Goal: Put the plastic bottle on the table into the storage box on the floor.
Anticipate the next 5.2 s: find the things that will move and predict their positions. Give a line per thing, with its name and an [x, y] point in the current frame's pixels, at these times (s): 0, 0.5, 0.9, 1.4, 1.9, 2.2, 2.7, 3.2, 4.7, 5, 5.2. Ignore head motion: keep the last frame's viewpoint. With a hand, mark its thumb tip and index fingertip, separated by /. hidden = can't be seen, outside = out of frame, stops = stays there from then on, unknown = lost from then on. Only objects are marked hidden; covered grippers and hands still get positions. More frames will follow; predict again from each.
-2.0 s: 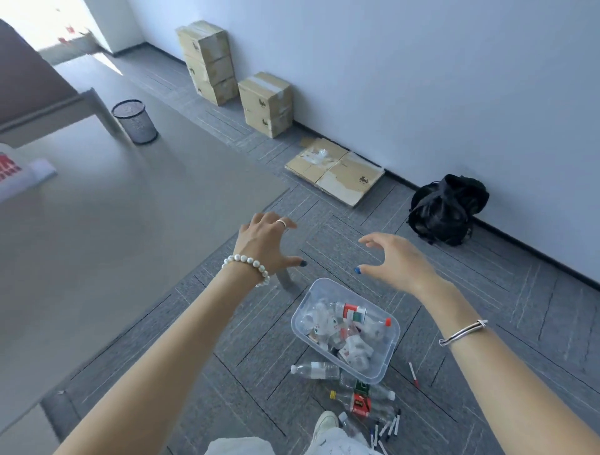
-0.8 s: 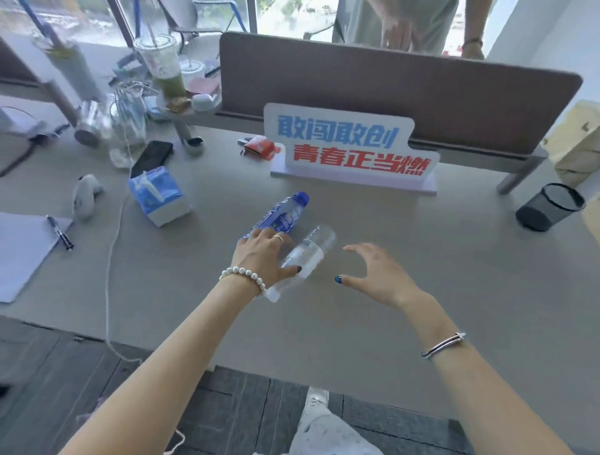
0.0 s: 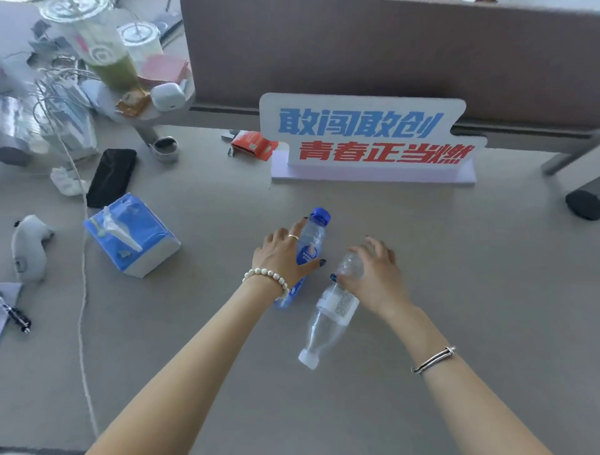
blue-label bottle with blue cap: [306, 253] [310, 263] [351, 274] [532, 394] outside outside outside outside outside stops
clear bottle with white cap: [335, 308] [341, 314] [391, 343] outside outside outside outside hidden hidden hidden hidden
left hand: [325, 259]/[304, 214] [313, 272]/[296, 216] [360, 296]/[354, 240] outside outside outside outside outside outside outside outside
right hand: [335, 274]/[348, 246] [325, 288]/[388, 273] [372, 328]/[423, 292] outside outside outside outside outside outside outside outside

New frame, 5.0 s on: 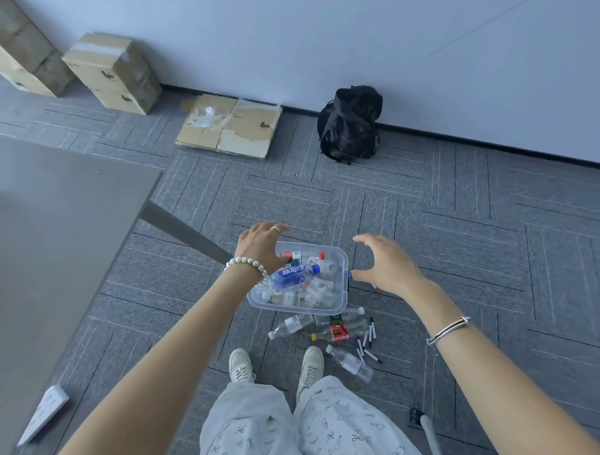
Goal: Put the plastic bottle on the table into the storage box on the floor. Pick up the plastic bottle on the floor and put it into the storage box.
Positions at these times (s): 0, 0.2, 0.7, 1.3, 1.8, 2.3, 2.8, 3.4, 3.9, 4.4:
white-label bottle with green and red logo: [291, 326] [291, 326] [291, 326] [291, 326] [291, 326] [300, 322] [285, 323] [248, 322] [273, 295] [288, 286]
red-label bottle with yellow cap: [338, 331] [338, 331] [338, 331] [338, 331] [338, 331] [339, 332] [322, 337] [280, 326] [306, 292] [309, 290]
left hand: [292, 253]/[288, 223] [283, 263]/[278, 232] [274, 304]/[274, 273] [296, 345]/[296, 323] [302, 348]/[298, 333] [299, 330]/[298, 311] [286, 333]/[282, 313] [255, 334]/[246, 311] [276, 307]/[265, 289] [288, 297]/[280, 280]
right hand: [349, 273]/[354, 236] [341, 282]/[346, 244] [324, 337]/[340, 300] [325, 368]/[337, 343] [318, 362]/[328, 344] [332, 342]/[332, 324] [314, 351]/[316, 331] [274, 344]/[276, 321] [300, 308]/[304, 287] [311, 319]/[315, 300]

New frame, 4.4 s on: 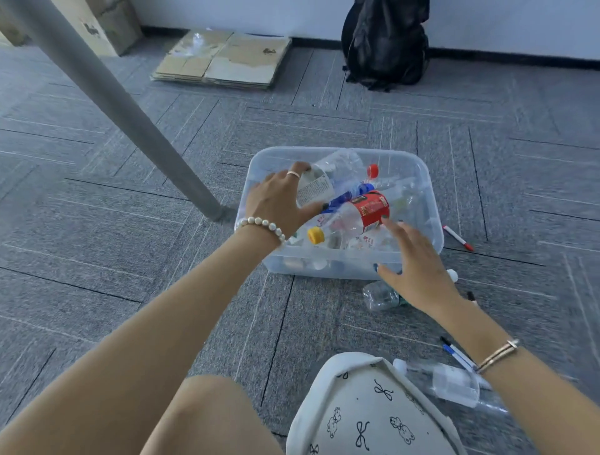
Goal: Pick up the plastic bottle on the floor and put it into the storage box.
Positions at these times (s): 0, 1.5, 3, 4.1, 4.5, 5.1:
white-label bottle with green and red logo: [323, 181] [381, 164] stops
green-label bottle with white cap: [389, 296] [389, 296] [351, 273] [323, 398] [319, 396] [299, 340]
clear bottle with pale label and white cap: [452, 385] [452, 385] [436, 289] [394, 245] [397, 249] [379, 227]
left hand: [328, 198]/[306, 163] [402, 314]/[399, 286] [363, 293]/[361, 250] [326, 428]/[316, 362] [320, 423]/[308, 376] [315, 366]/[300, 317]
right hand: [377, 265]/[384, 218] [435, 354]/[447, 315] [419, 312]/[423, 263] [380, 266]/[377, 223] [382, 270]/[379, 225] [366, 251]/[361, 205]

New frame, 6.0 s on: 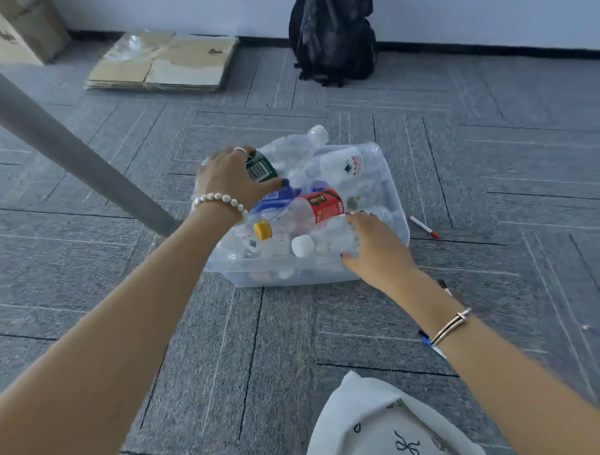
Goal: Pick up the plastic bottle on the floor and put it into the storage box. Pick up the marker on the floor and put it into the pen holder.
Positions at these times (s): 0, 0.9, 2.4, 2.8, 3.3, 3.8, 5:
green-label bottle with white cap: [264, 164] [280, 168] hidden [291, 179] stops
bunch of red and black markers: [424, 227] [424, 227] [424, 227] [416, 221] [462, 286] [472, 307] [513, 361]
bunch of blue and black markers: [433, 344] [433, 344] [433, 344] [433, 344] [433, 344] [433, 344] [465, 357]
left hand: [289, 178]/[254, 153] [356, 203]/[345, 174] [421, 281]/[417, 259] [404, 284]/[400, 264] [411, 288]/[407, 270] [429, 305]/[414, 298] [457, 354]/[459, 340]
right hand: [341, 251]/[346, 216] [358, 254]/[368, 203] [442, 267]/[446, 245] [424, 228]/[425, 219] [445, 297]/[461, 288] [470, 315]/[478, 313] [507, 365]/[516, 362]

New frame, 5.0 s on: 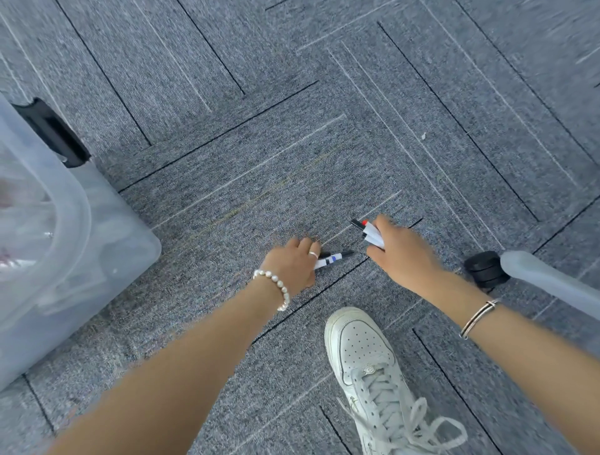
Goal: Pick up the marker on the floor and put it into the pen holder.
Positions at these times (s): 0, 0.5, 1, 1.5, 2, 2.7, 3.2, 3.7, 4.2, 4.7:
bunch of red and black markers: [371, 234] [334, 120] hidden hidden hidden hidden hidden hidden hidden hidden
bunch of blue and black markers: [328, 260] [280, 131] hidden hidden hidden hidden hidden hidden hidden hidden
left hand: [319, 262]/[317, 241] [296, 140]/[294, 173] unknown
right hand: [368, 242]/[375, 230] [324, 145]/[324, 140] unknown

